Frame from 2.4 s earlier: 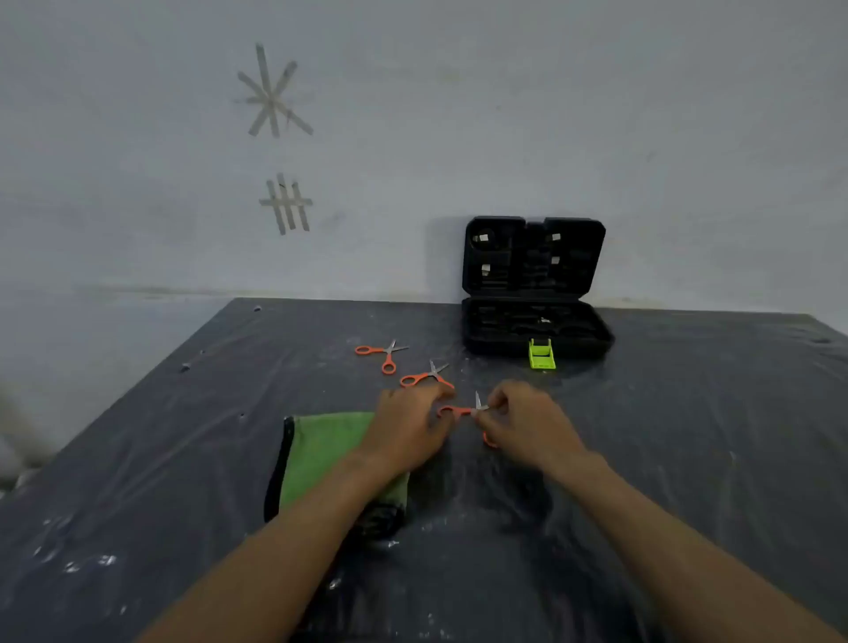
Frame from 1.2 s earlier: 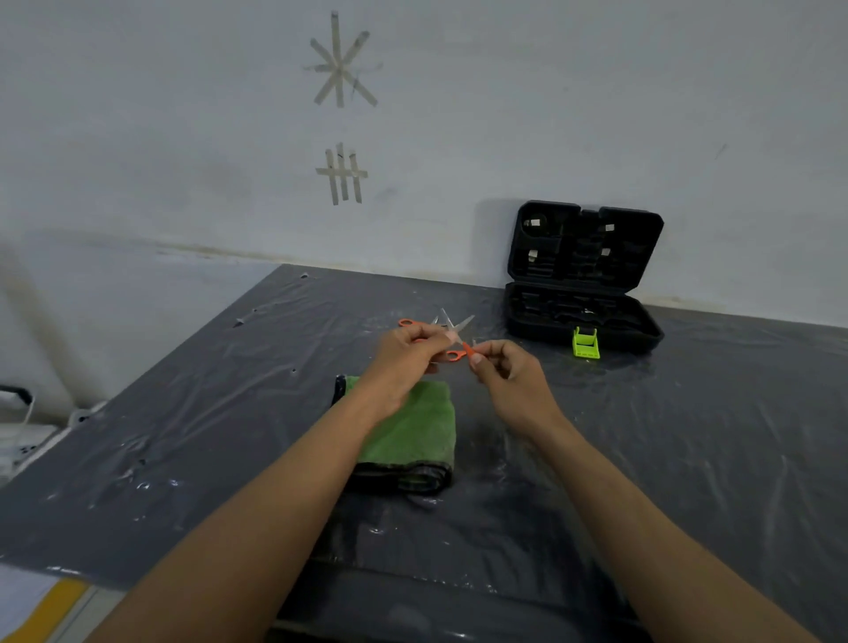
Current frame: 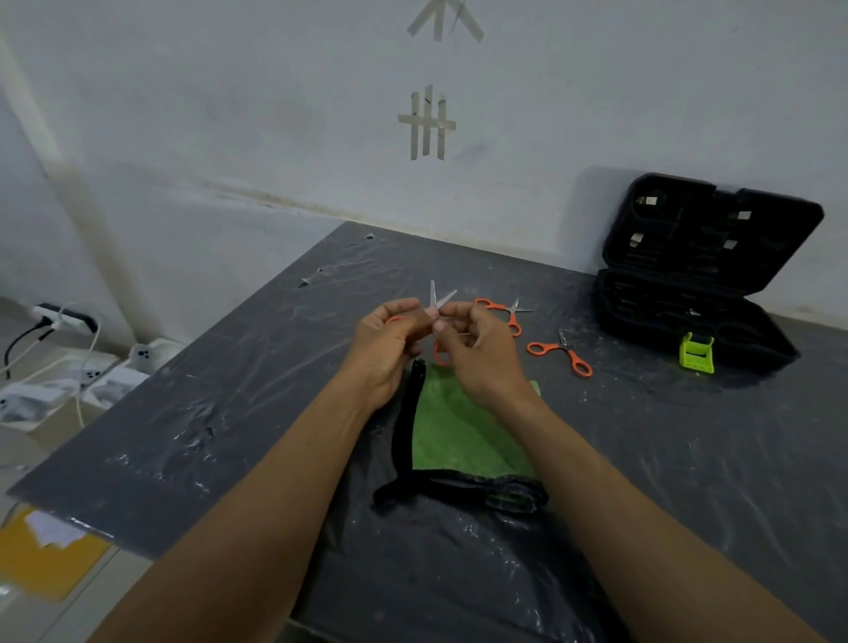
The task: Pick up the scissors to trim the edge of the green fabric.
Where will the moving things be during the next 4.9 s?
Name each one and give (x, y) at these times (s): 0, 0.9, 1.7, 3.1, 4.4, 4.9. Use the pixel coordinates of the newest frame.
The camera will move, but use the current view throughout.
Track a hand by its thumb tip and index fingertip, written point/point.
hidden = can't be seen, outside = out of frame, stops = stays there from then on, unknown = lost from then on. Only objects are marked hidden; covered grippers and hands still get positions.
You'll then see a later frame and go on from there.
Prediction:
orange-handled scissors: (432, 316) (413, 305) (420, 311) (422, 316) (439, 316) (440, 316)
green cloth with black trim: (464, 435) (463, 438) (462, 409) stops
left hand: (436, 315)/(421, 304) (413, 302)/(420, 296) (427, 316)/(433, 306) (425, 316)/(434, 313) (440, 325)/(449, 316) (440, 326)/(449, 315)
right hand: (439, 319)/(438, 311) (423, 367)/(431, 366) (440, 320)/(446, 315) (449, 326)/(450, 317) (468, 319)/(472, 321) (476, 315)/(478, 320)

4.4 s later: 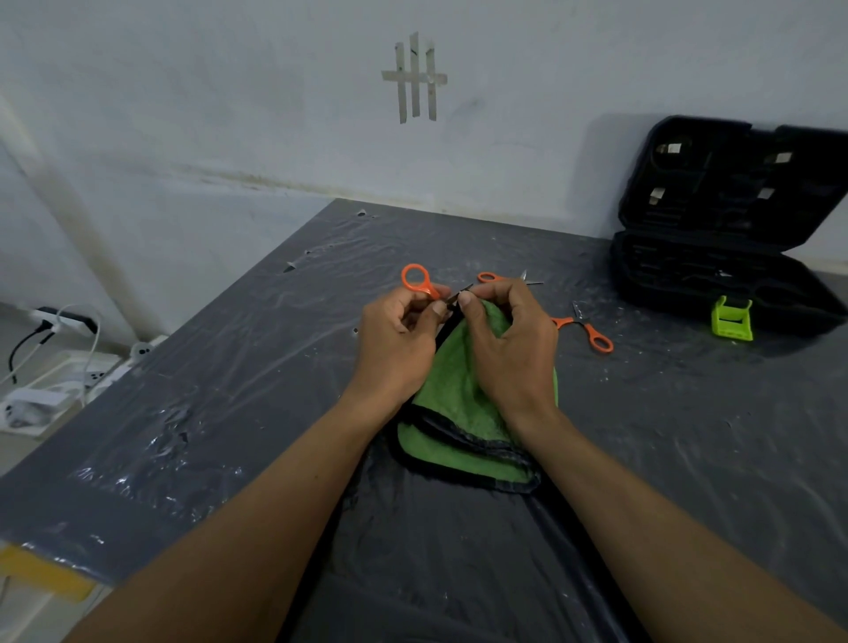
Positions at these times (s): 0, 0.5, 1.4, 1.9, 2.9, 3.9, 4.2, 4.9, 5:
orange-handled scissors: (436, 293) (437, 293) (434, 296) (426, 293) (418, 284) (444, 295) (440, 298) (406, 286) (407, 287)
left hand: (437, 304)/(448, 293) (438, 305)/(447, 292) (439, 301)/(448, 291) (432, 298)/(438, 288) (419, 286)/(428, 272) (439, 361)/(454, 279) (442, 325)/(448, 280) (415, 281)/(420, 281) (415, 283)/(419, 284)

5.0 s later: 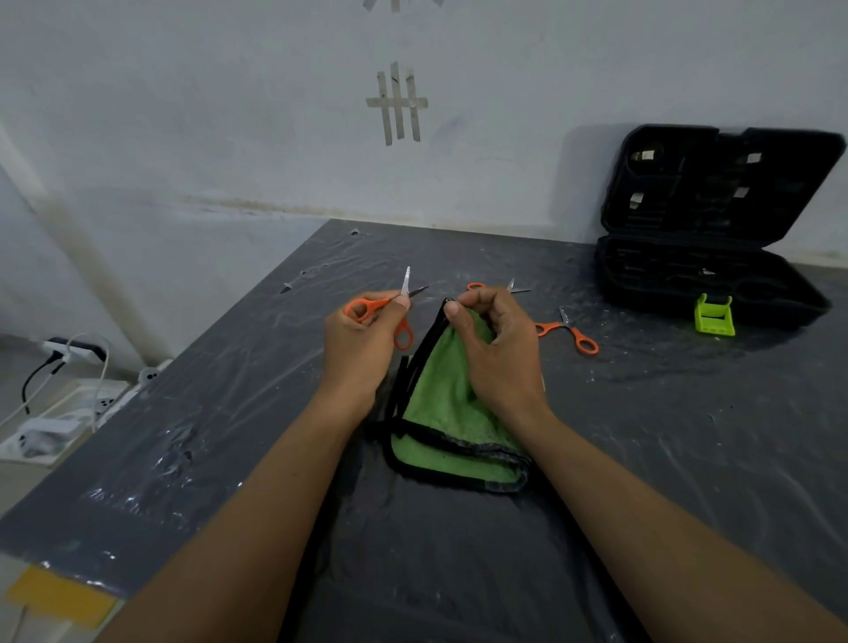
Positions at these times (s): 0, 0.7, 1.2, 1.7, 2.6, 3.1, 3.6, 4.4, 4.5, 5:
orange-handled scissors: (395, 302) (406, 311) (400, 312) (406, 301) (418, 298) (425, 303) (411, 298) (420, 295) stops
left hand: (402, 298)/(406, 299) (423, 308)/(412, 307) (411, 308)/(403, 309) (417, 310)/(413, 305) (419, 313)/(424, 310) (423, 318)/(431, 315) (414, 310)/(416, 308) (425, 309)/(429, 305) stops
right hand: (450, 302)/(461, 306) (444, 305)/(440, 310) (457, 306)/(459, 310) (441, 321)/(439, 314) (441, 318)/(440, 316) (458, 313)/(458, 311) (466, 296)/(462, 296) (454, 303)/(457, 305) (456, 304)/(455, 303) (443, 313)/(435, 307)

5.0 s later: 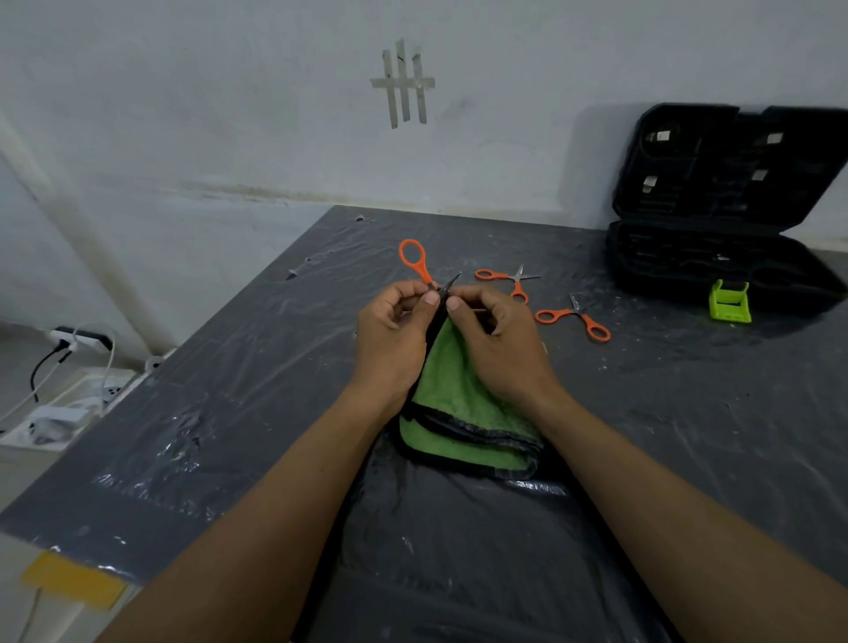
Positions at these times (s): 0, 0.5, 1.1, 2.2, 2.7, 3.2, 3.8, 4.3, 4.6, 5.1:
orange-handled scissors: (429, 281) (432, 283) (426, 284) (424, 289) (437, 295) (414, 292) (424, 296) (421, 303) stops
left hand: (433, 296)/(435, 288) (434, 295)/(442, 295) (429, 294)/(435, 295) (426, 302)/(435, 305) (432, 307)/(443, 306) (422, 301)/(427, 304) (425, 305)/(438, 312) (420, 285)/(432, 314) (424, 285)/(427, 317) (420, 290)/(431, 312)
right hand: (453, 299)/(444, 293) (450, 299)/(449, 307) (444, 304)/(445, 301) (448, 306)/(455, 292) (463, 307)/(464, 299) (448, 306)/(453, 294) (451, 315)/(451, 300) (447, 318)/(445, 303) (448, 317)/(447, 303) (458, 307)/(457, 295)

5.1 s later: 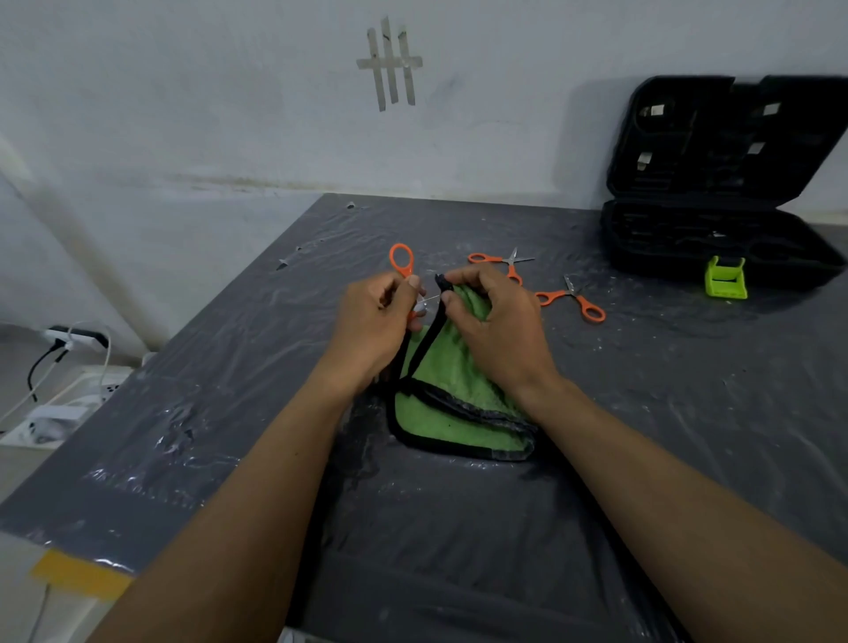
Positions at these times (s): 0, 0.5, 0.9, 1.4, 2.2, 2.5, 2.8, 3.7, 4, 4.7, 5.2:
orange-handled scissors: (413, 292) (417, 288) (427, 286) (411, 283) (424, 281) (412, 275) (421, 272) (399, 275) (397, 277) (419, 284) (427, 268)
left hand: (411, 275)/(423, 296) (416, 272)/(430, 281) (427, 275)/(442, 276) (409, 269)/(423, 281) (424, 270)/(436, 282) (411, 265)/(423, 275) (423, 268)/(435, 272) (397, 259)/(393, 266) (391, 263)/(360, 249) (409, 279)/(415, 258) (418, 280)/(427, 270)
right hand: (450, 291)/(449, 278) (454, 282)/(456, 267) (463, 276)/(464, 262) (465, 270)/(469, 262) (459, 277)/(459, 269) (467, 270)/(467, 267) (450, 279)/(446, 276) (443, 287)/(441, 282) (437, 288)/(440, 280) (458, 273)/(464, 268) (464, 268)/(464, 262)

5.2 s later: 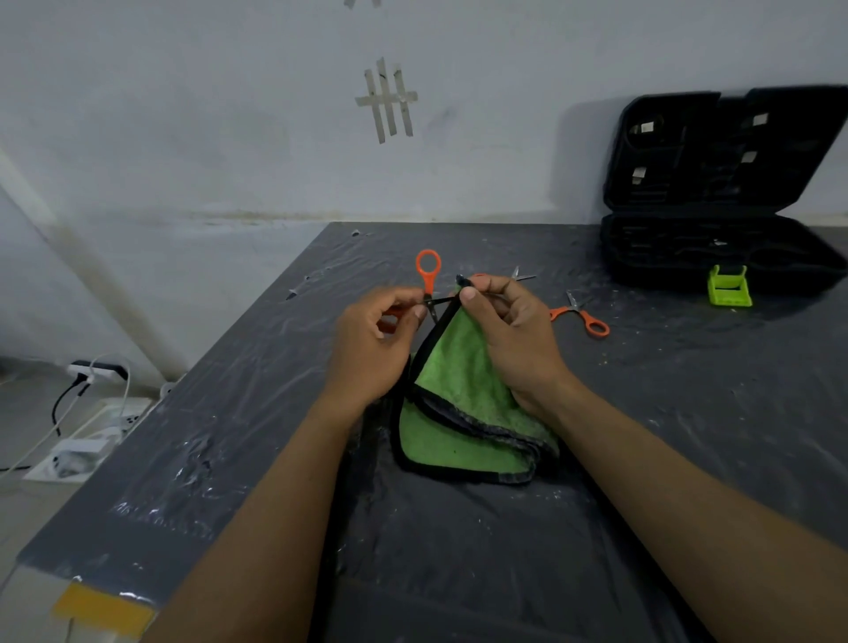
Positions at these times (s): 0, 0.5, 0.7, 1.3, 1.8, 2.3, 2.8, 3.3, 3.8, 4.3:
orange-handled scissors: (429, 293) (417, 296) (425, 298) (419, 297) (422, 299) (413, 308) (429, 308) (424, 305) (402, 294) (413, 271)
green cloth with black trim: (470, 390) (465, 394) (464, 395) (462, 394) (460, 397) (467, 393) (462, 400) (465, 396) (463, 405) (464, 420)
left hand: (421, 305)/(430, 295) (420, 307)/(425, 291) (430, 312)/(438, 300) (429, 303)/(430, 305) (430, 305)/(434, 303) (417, 307)/(417, 305) (432, 314)/(439, 315) (427, 308)/(429, 308) (407, 288)/(407, 289) (360, 226)/(416, 254)
right hand: (465, 292)/(465, 286) (454, 297)/(459, 293) (454, 298)/(466, 289) (444, 306)/(444, 292) (447, 308)/(448, 305) (474, 296)/(476, 289) (450, 311)/(452, 298) (474, 301)/(474, 295) (451, 314)/(459, 312) (437, 292)/(448, 299)

